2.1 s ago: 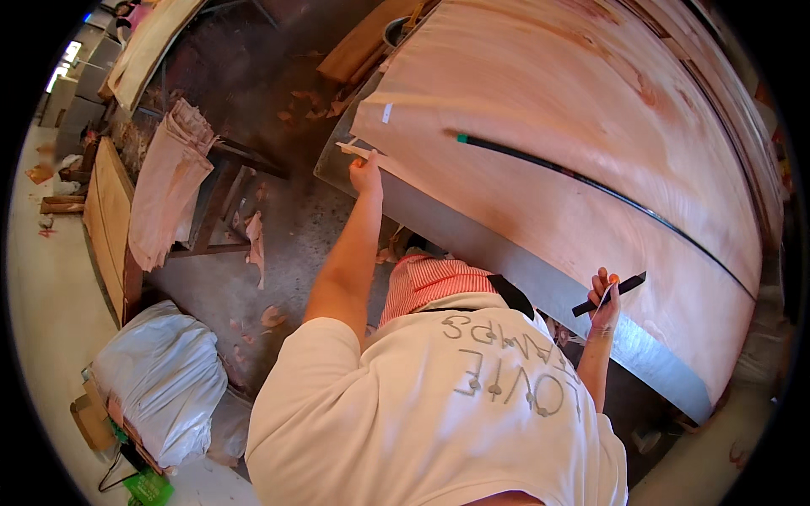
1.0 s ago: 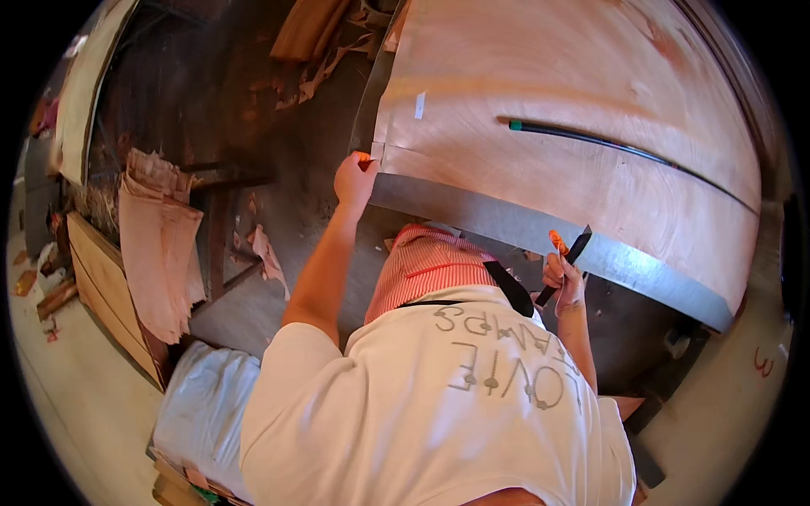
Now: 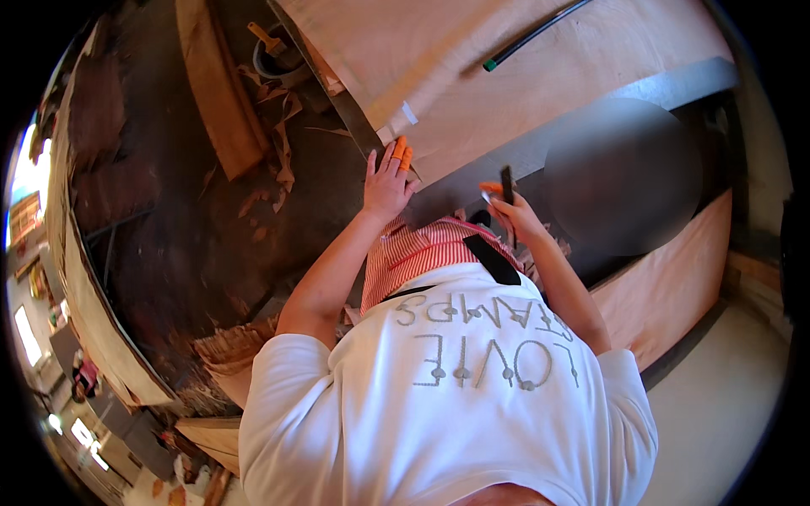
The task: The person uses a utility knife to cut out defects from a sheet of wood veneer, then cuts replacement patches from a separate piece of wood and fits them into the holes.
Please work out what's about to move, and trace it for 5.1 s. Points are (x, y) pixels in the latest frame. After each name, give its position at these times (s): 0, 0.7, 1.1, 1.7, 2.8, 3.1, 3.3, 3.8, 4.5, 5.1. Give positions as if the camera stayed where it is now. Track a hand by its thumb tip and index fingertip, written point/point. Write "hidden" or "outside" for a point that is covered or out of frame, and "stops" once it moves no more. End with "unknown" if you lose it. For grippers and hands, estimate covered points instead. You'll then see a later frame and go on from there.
black utility knife: (509, 200) (441, 152) (450, 158) (437, 150) (540, 251) (557, 304) (585, 304) (626, 246) (693, 166) (689, 68)
large knotted veneer sheet: (494, 57) (494, 57) (494, 57) (494, 57) (494, 57) (494, 57) (494, 57) (494, 57) (494, 57) outside
left hand: (416, 183)/(408, 151) (412, 197)/(415, 161) (419, 194)/(420, 160) (421, 196)/(423, 160) (432, 191)/(426, 166) (500, 210)/(499, 192) (535, 221)/(534, 206) (604, 180)/(597, 172) (681, 118)/(676, 118) (660, 70)/(656, 93)
right hand: (494, 202)/(486, 189) (430, 160)/(440, 153) (440, 169)/(448, 165) (433, 160)/(440, 153) (533, 257)/(529, 260) (545, 298)/(544, 301) (576, 304)/(573, 307) (622, 244)/(619, 243) (692, 168)/(694, 164) (691, 80)/(688, 73)

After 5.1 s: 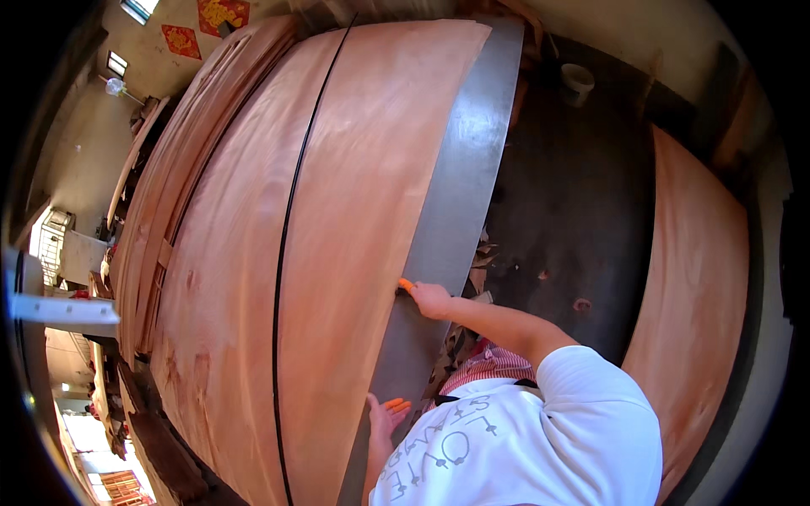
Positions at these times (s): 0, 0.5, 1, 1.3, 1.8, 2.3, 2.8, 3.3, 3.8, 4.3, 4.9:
black utility knife: (408, 290) (425, 216) (457, 242) (547, 274) (570, 315) (467, 353) (411, 290) (450, 312) (401, 349) (413, 336) (411, 340)
long black rod with green tip: (281, 253) (281, 253) (281, 253) (281, 253) (281, 253) (394, 372) (367, 390) (378, 410) (366, 443) (331, 416) (281, 384)
large knotted veneer sheet: (285, 247) (294, 249) (303, 301) (323, 342) (327, 391) (327, 375) (320, 363) (312, 385) (306, 406) (286, 403) (275, 397)
left hand: (369, 394)/(398, 400) (337, 421)/(341, 415) (360, 441)/(363, 435) (431, 456)/(436, 449) (413, 457)/(429, 446) (368, 459)/(378, 448) (338, 474)/(349, 459) (351, 487)/(361, 477) (346, 484)/(357, 475) (307, 461)/(319, 455) (327, 472)/(310, 472)
right hand: (422, 303)/(416, 294) (409, 207)/(415, 217) (442, 237)/(451, 245) (531, 266)/(534, 272) (553, 314)/(552, 313) (472, 352)/(457, 351) (402, 293)/(383, 286) (458, 308)/(434, 302) (403, 345)/(382, 339) (416, 340)/(402, 326) (418, 346)/(408, 332)

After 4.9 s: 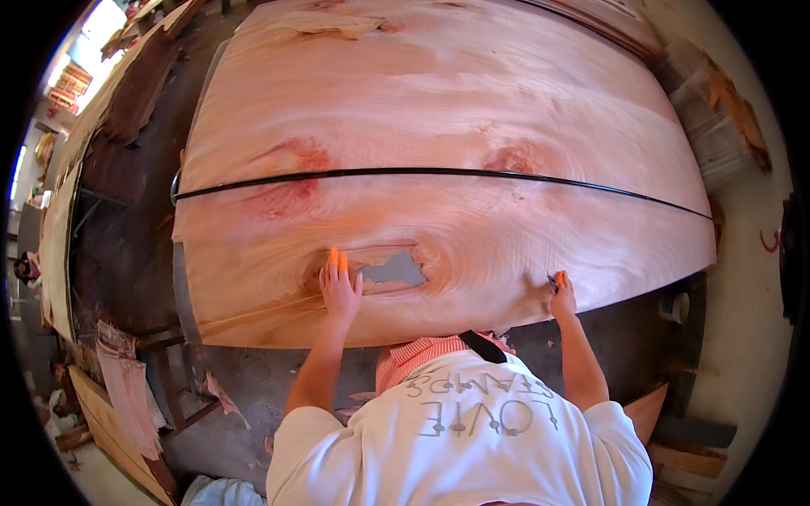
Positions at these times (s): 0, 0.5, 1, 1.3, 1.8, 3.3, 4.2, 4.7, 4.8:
black utility knife: (554, 283) (546, 272) (520, 276) (522, 278) (510, 284) (301, 374) (176, 352) (222, 402) (219, 405)
large knotted veneer sheet: (443, 171) (425, 174) (420, 211) (416, 215) (416, 213) (353, 218) stops
small rectangular veneer piece: hidden hidden hidden hidden hidden hidden (120, 405) (109, 406) (96, 408)
left hand: (359, 276)/(343, 256) (355, 314)/(335, 294) (359, 330)/(338, 310) (361, 332)/(339, 311) (358, 351)/(339, 332) (272, 458)/(274, 456) (142, 412)/(133, 412) (113, 417)/(112, 415) (103, 424)/(102, 422)
right hand: (555, 293)/(559, 277) (547, 281)/(552, 261) (530, 281)/(523, 257) (531, 282)/(524, 257) (511, 290)/(513, 269) (302, 380)/(298, 377) (178, 359)/(180, 357) (225, 411)/(225, 409) (218, 409)/(219, 407)

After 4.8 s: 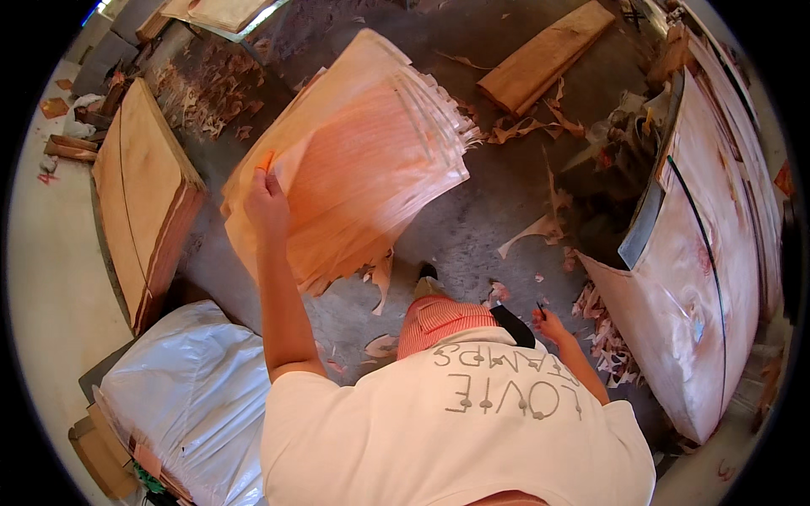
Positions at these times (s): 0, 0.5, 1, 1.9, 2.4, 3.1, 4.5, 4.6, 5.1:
black utility knife: (542, 314) (555, 343) (601, 374) (586, 329) (572, 324) (594, 363) (706, 380) (706, 375) (701, 342)
small rectangular veneer piece: (323, 133) (555, 246) (550, 344) (536, 311) (523, 305) (576, 346) (687, 351) (687, 348) (681, 334)
left hand: (276, 173)/(276, 167) (526, 286)/(543, 271) (575, 367)/(575, 362) (315, 190)/(313, 176) (319, 189)/(317, 178) (566, 346)/(578, 329) (698, 321)/(696, 319) (698, 318)/(696, 315) (693, 305)/(695, 300)
right hand: (535, 316)/(531, 313) (548, 344)/(545, 337) (595, 372)/(610, 358) (583, 330)/(588, 325) (569, 325)/(576, 322) (592, 368)/(598, 368) (705, 376)/(705, 376) (706, 370)/(705, 371) (701, 341)/(700, 341)

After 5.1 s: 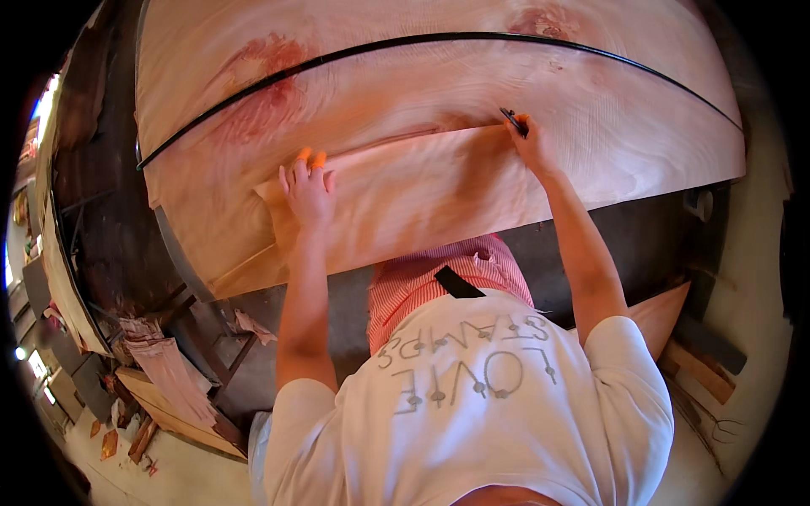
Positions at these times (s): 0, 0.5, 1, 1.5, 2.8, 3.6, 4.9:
black utility knife: (515, 121) (516, 113) (521, 112) (486, 140) (354, 196) (479, 189) (340, 163)
left hand: (330, 173)/(321, 166) (326, 199)/(310, 188) (312, 185)/(305, 181) (321, 196)/(300, 181) stops
right hand: (508, 123)/(513, 119) (512, 116)/(517, 109) (515, 114)/(521, 107) (476, 142)/(482, 142) (381, 216)/(368, 200) (509, 179)/(473, 189) (372, 143)/(343, 158)

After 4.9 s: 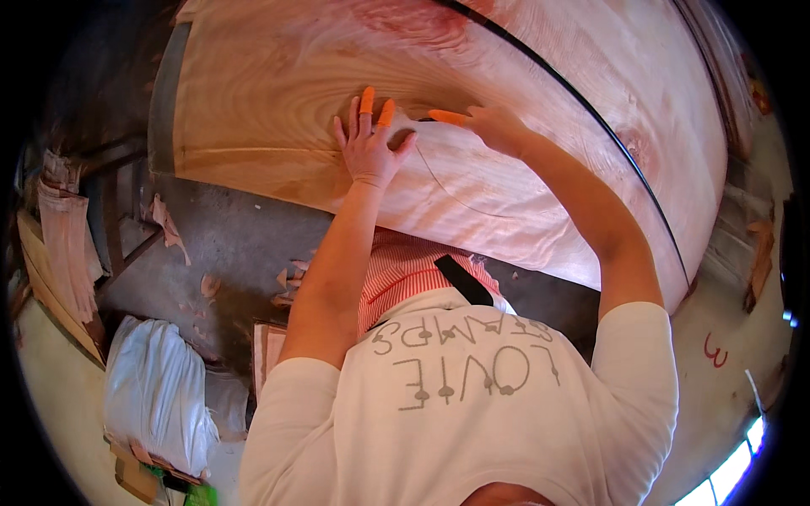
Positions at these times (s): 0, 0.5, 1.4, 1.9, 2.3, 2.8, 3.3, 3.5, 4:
black utility knife: (440, 119) (500, 142) (545, 168) (551, 211) (551, 227) (581, 184) (589, 273) (590, 297) (599, 340)
small rectangular veneer piece: (475, 196) (475, 196) (475, 196) (475, 196) (475, 196) (484, 188) (492, 226) (499, 238) (491, 252)
left hand: (412, 135)/(395, 106) (419, 136)/(412, 107) (450, 153)/(462, 134) (447, 153)/(459, 134) (445, 152)/(457, 133) (449, 155)/(462, 139) (450, 157)/(463, 143) (454, 162)/(465, 144) (405, 214)/(400, 203)
right hand: (482, 127)/(449, 117) (522, 158)/(494, 135) (560, 184)/(546, 162) (556, 230)/(551, 231) (549, 242)/(549, 237) (580, 192)/(587, 181) (587, 275)/(598, 268) (588, 299)/(601, 294) (595, 330)/(612, 331)

